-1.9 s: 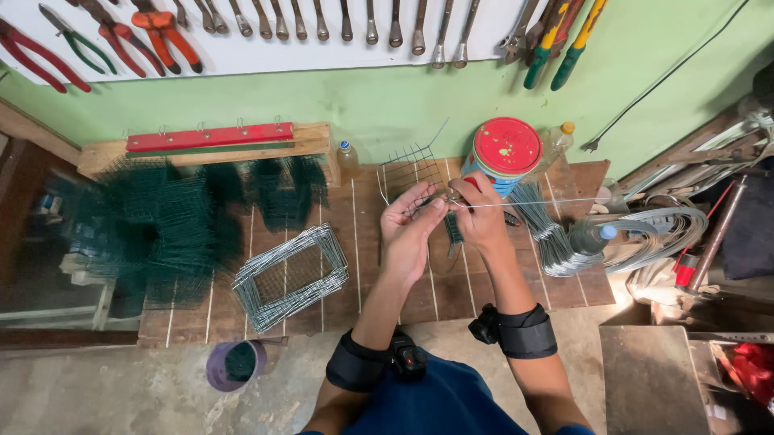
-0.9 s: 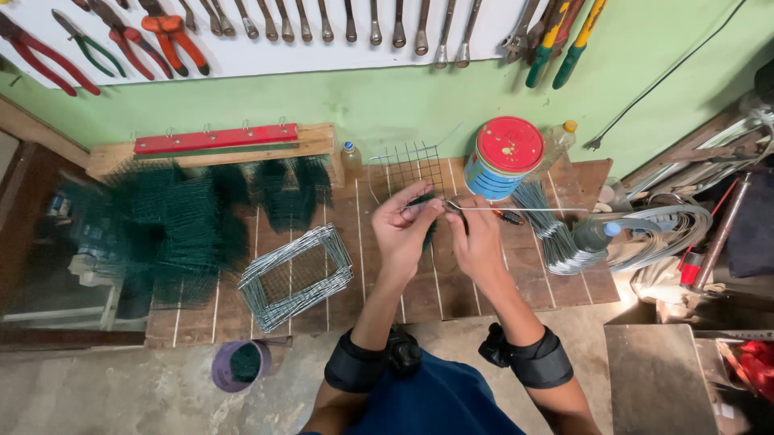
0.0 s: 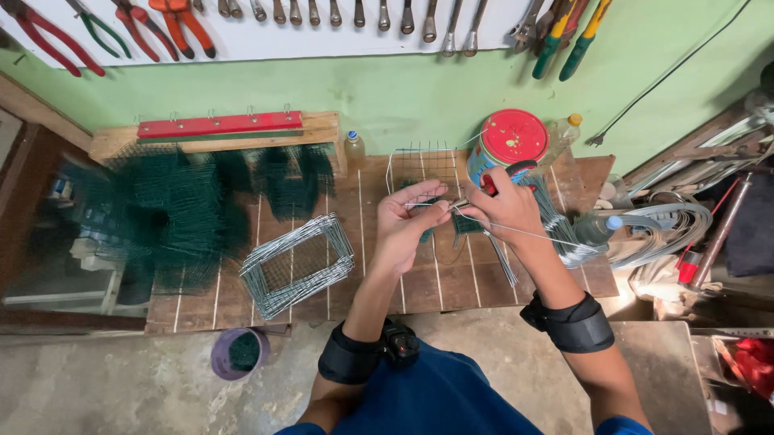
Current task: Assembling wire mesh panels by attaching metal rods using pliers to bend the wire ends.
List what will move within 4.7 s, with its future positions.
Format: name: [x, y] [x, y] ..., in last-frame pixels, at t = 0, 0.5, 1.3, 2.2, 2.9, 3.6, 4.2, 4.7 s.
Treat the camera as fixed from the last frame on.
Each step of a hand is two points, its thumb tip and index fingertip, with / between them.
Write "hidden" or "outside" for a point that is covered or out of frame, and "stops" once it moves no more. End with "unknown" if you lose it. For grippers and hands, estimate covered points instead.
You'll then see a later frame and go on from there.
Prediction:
wire mesh panel with bent metal rod: [424, 173] [432, 171] [423, 168] [414, 155] [380, 136] [391, 138] [379, 142] [375, 144]
red-handled pliers: [483, 188] [488, 187] [464, 203] [473, 196] [435, 170] [438, 173] [422, 182] [418, 181]
left hand: [442, 206]/[438, 182] [449, 205]/[447, 181] [445, 196]/[441, 178] [419, 190]/[406, 162] [392, 178]/[387, 147] [400, 178]/[397, 147] [385, 176]/[382, 150] [377, 177]/[378, 152]
right hand: [458, 215]/[465, 188] [464, 213]/[472, 189] [455, 196]/[461, 198] [464, 176]/[454, 187] [420, 159]/[419, 163] [418, 163]/[417, 162] [401, 170]/[399, 166] [398, 171]/[396, 169]

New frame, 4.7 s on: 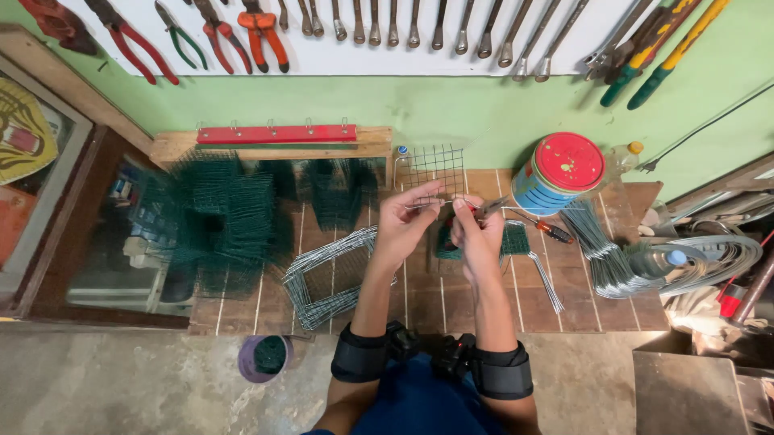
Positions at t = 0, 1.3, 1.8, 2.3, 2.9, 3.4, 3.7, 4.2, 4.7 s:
red-handled pliers: [478, 214] [454, 223] [450, 225] [450, 227] [447, 230] [473, 209] [468, 210] [472, 204] [466, 214]
right hand: [459, 203]/[455, 200] [452, 217]/[449, 236] [449, 219]/[446, 236] [450, 217]/[447, 240] [447, 217]/[442, 240] [448, 225]/[458, 212] [451, 221]/[454, 211] [451, 222]/[455, 204] [446, 222]/[456, 215]

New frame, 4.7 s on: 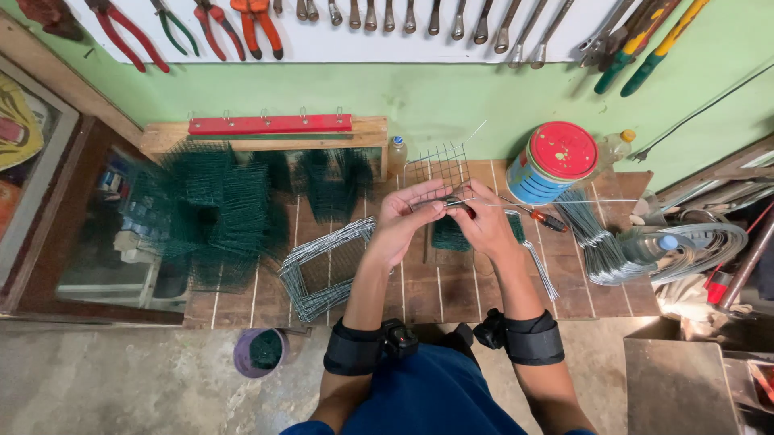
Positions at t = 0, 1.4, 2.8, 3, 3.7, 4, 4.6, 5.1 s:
wire mesh panel with bent metal rod: [440, 172] [444, 202] [449, 174] [449, 176] [473, 185] [497, 191] [531, 163] [543, 166]
red-handled pliers: [467, 202] [466, 223] [473, 217] [472, 215] [508, 206] [550, 189] [573, 187] [582, 191]
left hand: [439, 206]/[441, 182] [444, 207]/[452, 198] [451, 210]/[454, 187] [453, 209]/[455, 190] [463, 211]/[460, 193] [473, 199]/[462, 209] [538, 189]/[528, 166] [547, 199]/[539, 169]
right hand: [447, 210]/[456, 203] [453, 214]/[454, 227] [459, 212]/[470, 218] [460, 210]/[465, 213] [490, 196]/[489, 200] [524, 183]/[525, 189] [556, 185]/[558, 197] [575, 181]/[568, 193]

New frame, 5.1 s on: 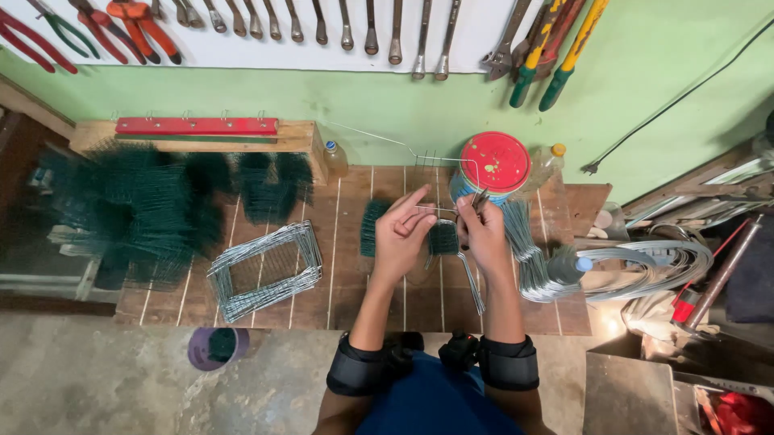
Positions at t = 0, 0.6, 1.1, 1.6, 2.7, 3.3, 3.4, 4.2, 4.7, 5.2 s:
wire mesh panel with bent metal rod: [432, 185] [426, 189] [424, 195] [407, 174] [411, 188] [417, 209] [415, 196] [422, 203] [425, 195] [422, 206]
red-handled pliers: [472, 211] [468, 217] [475, 216] [433, 231] [426, 239] [430, 254] [433, 243] [451, 236] stops
left hand: [433, 219]/[426, 188] [427, 209]/[419, 193] [420, 223]/[416, 196] [410, 209]/[406, 191] [412, 220]/[411, 203] [412, 223]/[417, 214] [412, 225]/[413, 207] [419, 232]/[426, 209] [422, 232]/[423, 206] [421, 222]/[423, 211]
right hand: [464, 201]/[459, 212] [455, 206]/[454, 215] [460, 210]/[460, 220] [437, 221]/[434, 229] [428, 229]/[428, 247] [431, 232]/[428, 256] [428, 237]/[430, 248] [433, 241]/[435, 224] [434, 237]/[435, 227] [433, 229]/[437, 233]

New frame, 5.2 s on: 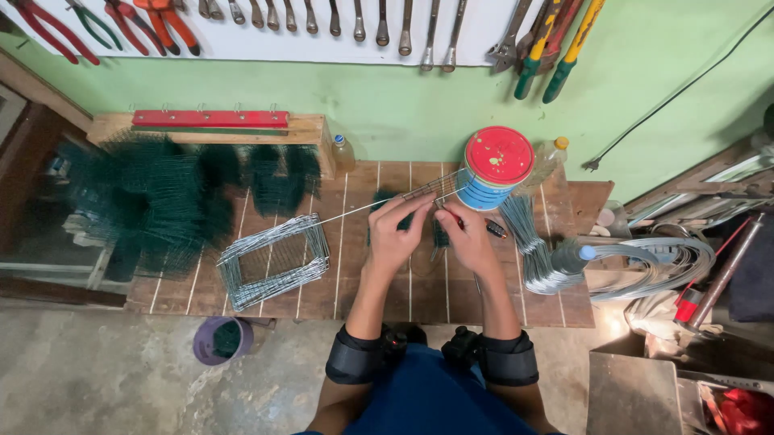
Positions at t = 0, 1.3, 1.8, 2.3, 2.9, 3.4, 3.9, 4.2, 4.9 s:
wire mesh panel with bent metal rod: [428, 190] [439, 203] [439, 202] [437, 197] [440, 205] [441, 206] [442, 194] [439, 190] [396, 163]
red-handled pliers: [453, 217] [463, 228] [462, 226] [461, 228] [464, 234] [466, 233] [465, 228] [463, 226] [444, 207]
left hand: [427, 203]/[429, 192] [426, 223]/[436, 203] [429, 222]/[438, 203] [432, 226]/[435, 202] [432, 232]/[441, 209] [435, 230]/[443, 207] [438, 224]/[444, 198] [436, 221]/[442, 195] [387, 196]/[392, 170]
right hand: [439, 214]/[443, 219] [440, 238]/[444, 213] [443, 232]/[448, 213] [447, 234]/[452, 226] [445, 243]/[448, 225] [445, 241]/[445, 221] [445, 232]/[460, 217] [444, 230]/[457, 218] [421, 203]/[431, 189]

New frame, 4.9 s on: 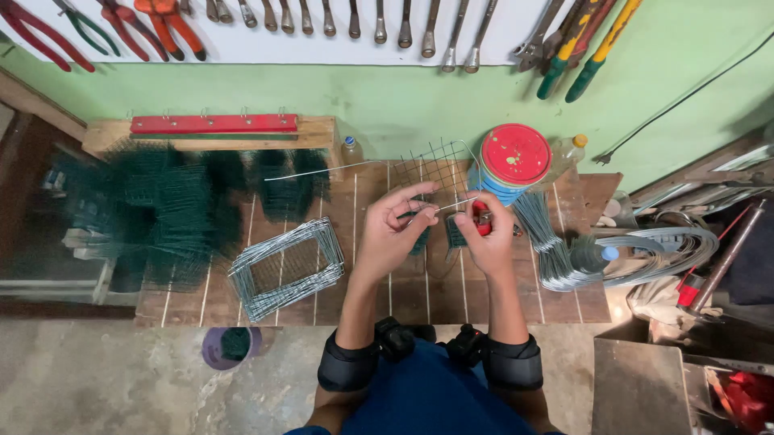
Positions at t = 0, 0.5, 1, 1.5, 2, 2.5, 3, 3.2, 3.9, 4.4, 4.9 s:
wire mesh panel with bent metal rod: [433, 176] [397, 187] [365, 186] [355, 182] [356, 185] [362, 190] [353, 181] [360, 184] [367, 192] stops
red-handled pliers: [481, 219] [432, 228] [394, 220] [372, 226] [374, 228] [373, 231] [386, 233] [410, 222] [412, 226] [416, 230] [415, 232]
left hand: [430, 212]/[433, 185] [390, 221]/[395, 192] [363, 218]/[363, 195] [353, 216]/[352, 191] [352, 219]/[354, 196] [356, 218]/[359, 201] [352, 213]/[352, 189] [354, 219]/[357, 193] [354, 234]/[354, 195] [353, 222]/[358, 196] [357, 239]/[356, 201]
right hand: [458, 215]/[466, 200] [411, 224]/[409, 219] [391, 224]/[385, 219] [366, 221]/[370, 224] [366, 223]/[373, 231] [373, 221]/[371, 240] [368, 233]/[382, 240] [388, 214]/[388, 210] [394, 214]/[395, 227] stops

